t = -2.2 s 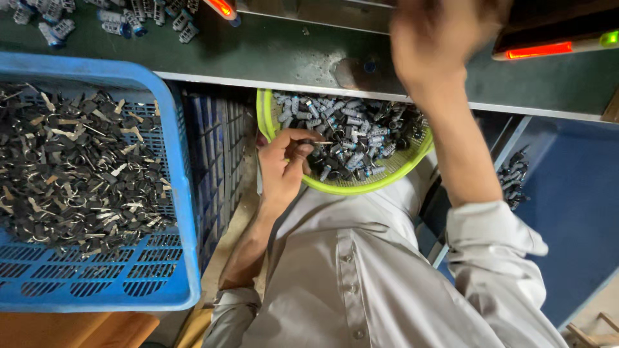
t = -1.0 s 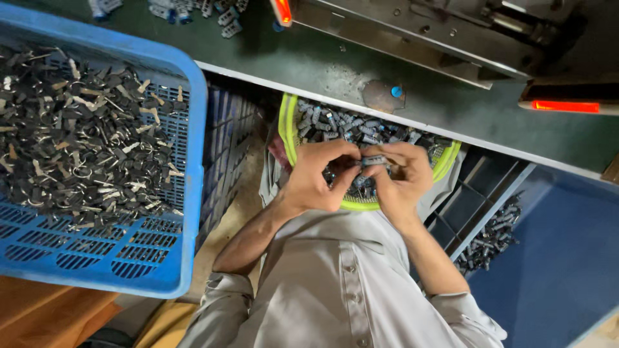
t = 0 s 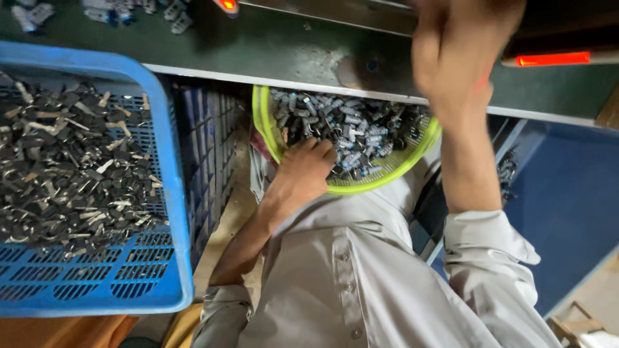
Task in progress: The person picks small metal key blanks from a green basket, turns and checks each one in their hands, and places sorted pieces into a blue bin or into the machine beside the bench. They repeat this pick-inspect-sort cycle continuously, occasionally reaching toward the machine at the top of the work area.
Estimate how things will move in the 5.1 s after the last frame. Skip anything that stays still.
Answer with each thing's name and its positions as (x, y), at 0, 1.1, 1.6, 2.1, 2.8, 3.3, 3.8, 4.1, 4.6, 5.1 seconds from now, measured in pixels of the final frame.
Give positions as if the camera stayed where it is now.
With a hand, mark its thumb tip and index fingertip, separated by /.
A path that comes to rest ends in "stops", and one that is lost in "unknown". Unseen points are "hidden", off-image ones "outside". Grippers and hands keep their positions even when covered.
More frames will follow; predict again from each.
grey lock cylinder with blue cap: hidden (337, 150) (391, 72) hidden hidden hidden hidden hidden hidden hidden
left hand: (325, 169)/(329, 161) (325, 156)/(323, 146) (295, 140)/(297, 135) (293, 159)/(303, 163) (327, 149)/(326, 139) (312, 162)/(318, 152) (341, 144)/(335, 131) (323, 142)/(325, 131) (160, 198)/(183, 190) (284, 168)/(287, 160)
right hand: (433, 21)/(429, 27) (340, 151)/(343, 139) (386, 78)/(422, 72) (424, 57)/(413, 29) (343, 138)/(362, 129) (407, 4)/outside (417, 37)/(412, 37) (379, 139)/(371, 133) (330, 149)/(331, 134) (330, 150)/(326, 136)

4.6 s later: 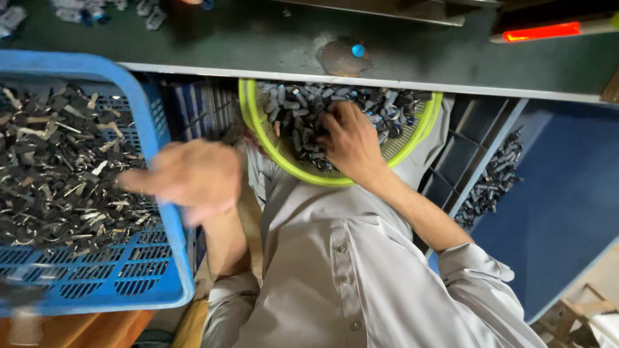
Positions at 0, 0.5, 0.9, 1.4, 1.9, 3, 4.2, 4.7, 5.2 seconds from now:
left hand: (143, 198)/(165, 188) (272, 161)/(277, 153) (298, 136)/(294, 130) (297, 117)/(295, 115) (319, 146)/(309, 129) (295, 162)/(309, 159) (233, 235)/(232, 222) (315, 151)/(312, 141) (307, 111)/(303, 105)
right hand: (323, 139)/(323, 123) (323, 140)/(318, 126) (314, 153)/(313, 135) (323, 156)/(304, 143) (336, 137)/(328, 133) unknown

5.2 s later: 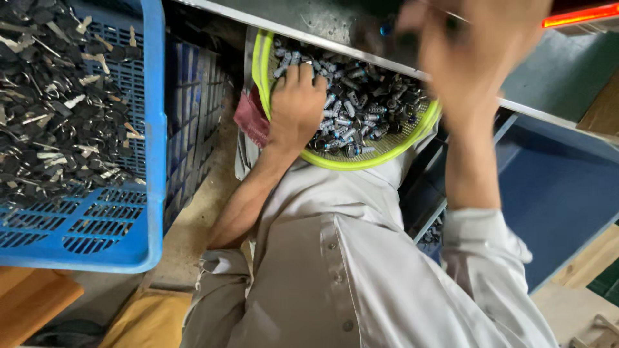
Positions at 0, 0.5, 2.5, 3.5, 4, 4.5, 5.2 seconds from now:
grey lock cylinder with blue cap: hidden hidden (303, 118) (349, 116) hidden hidden hidden
left hand: (315, 93)/(312, 86) (313, 97)/(309, 98) (253, 94)/(266, 104) (315, 133)/(323, 124) (281, 122)/(310, 119) (321, 146)/(328, 131) (335, 135)/(333, 119)
right hand: (415, 35)/(432, 33) (351, 113)/(355, 103) (383, 53)/(405, 19) (354, 116)/(369, 110) unknown

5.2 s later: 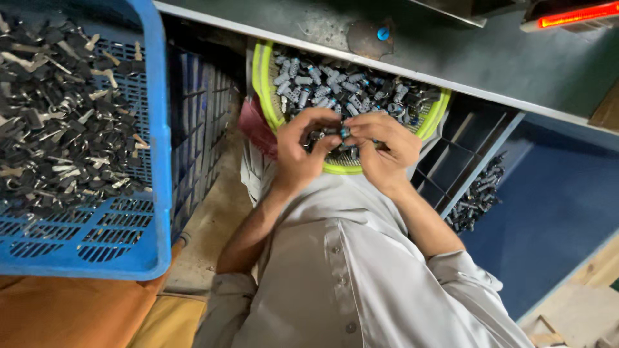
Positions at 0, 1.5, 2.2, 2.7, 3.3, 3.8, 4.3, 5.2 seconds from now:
grey lock cylinder with blue cap: hidden hidden (350, 130) (401, 67) hidden hidden hidden hidden
left hand: (339, 139)/(336, 124) (303, 153)/(316, 161) (334, 137)/(329, 130) (157, 129)/(204, 125) (285, 144)/(295, 136) (342, 99)/(344, 71) (356, 111)/(365, 97) (331, 126)/(333, 120)

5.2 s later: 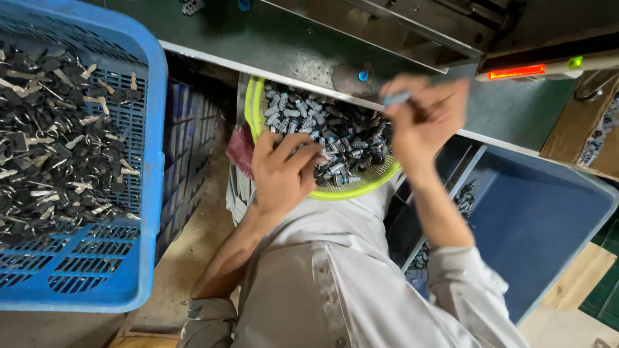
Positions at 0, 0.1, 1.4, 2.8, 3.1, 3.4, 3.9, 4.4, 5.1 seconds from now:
grey lock cylinder with blue cap: (396, 99) (413, 67) hidden hidden hidden hidden hidden hidden hidden
grey lock cylinder with blue cap: hidden hidden hidden hidden hidden (338, 155) (344, 152) (351, 140) (375, 49)
left hand: (316, 157)/(319, 151) (313, 153)/(319, 147) (321, 149)/(319, 142) (305, 161)/(316, 153) (326, 153)/(322, 133) (328, 166)/(327, 150) (334, 160)/(331, 155) (275, 132)/(280, 122) (295, 128)/(304, 143)
right hand: (397, 93)/(423, 94) (424, 67)/(451, 68) (333, 141)/(337, 128) (372, 84)/(369, 78) (333, 160)/(328, 148) (348, 155)/(351, 149) (342, 150)/(359, 145) (353, 149)/(364, 126) outside

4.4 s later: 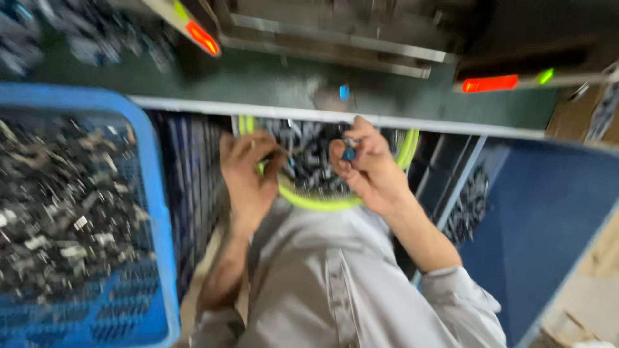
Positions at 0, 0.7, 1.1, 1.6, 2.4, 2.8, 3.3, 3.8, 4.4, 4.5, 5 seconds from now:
grey lock cylinder with blue cap: (349, 152) (356, 63) outside hidden hidden hidden hidden hidden hidden hidden hidden
grey lock cylinder with blue cap: hidden hidden hidden hidden hidden hidden (335, 166) (353, 154) (295, 129) (297, 144) (318, 159)
left hand: (272, 161)/(275, 152) (290, 156)/(302, 165) (303, 164)/(300, 154) (305, 164)/(314, 156) (316, 164)/(322, 152) (321, 147)/(327, 146) (325, 168)/(323, 161) (315, 174)/(314, 170) (266, 158)/(272, 156) (260, 157)/(263, 161) (294, 161)/(289, 148)
right hand: (351, 163)/(359, 139) (373, 4)/outside (325, 159)/(320, 144) (330, 154)/(336, 144) unknown

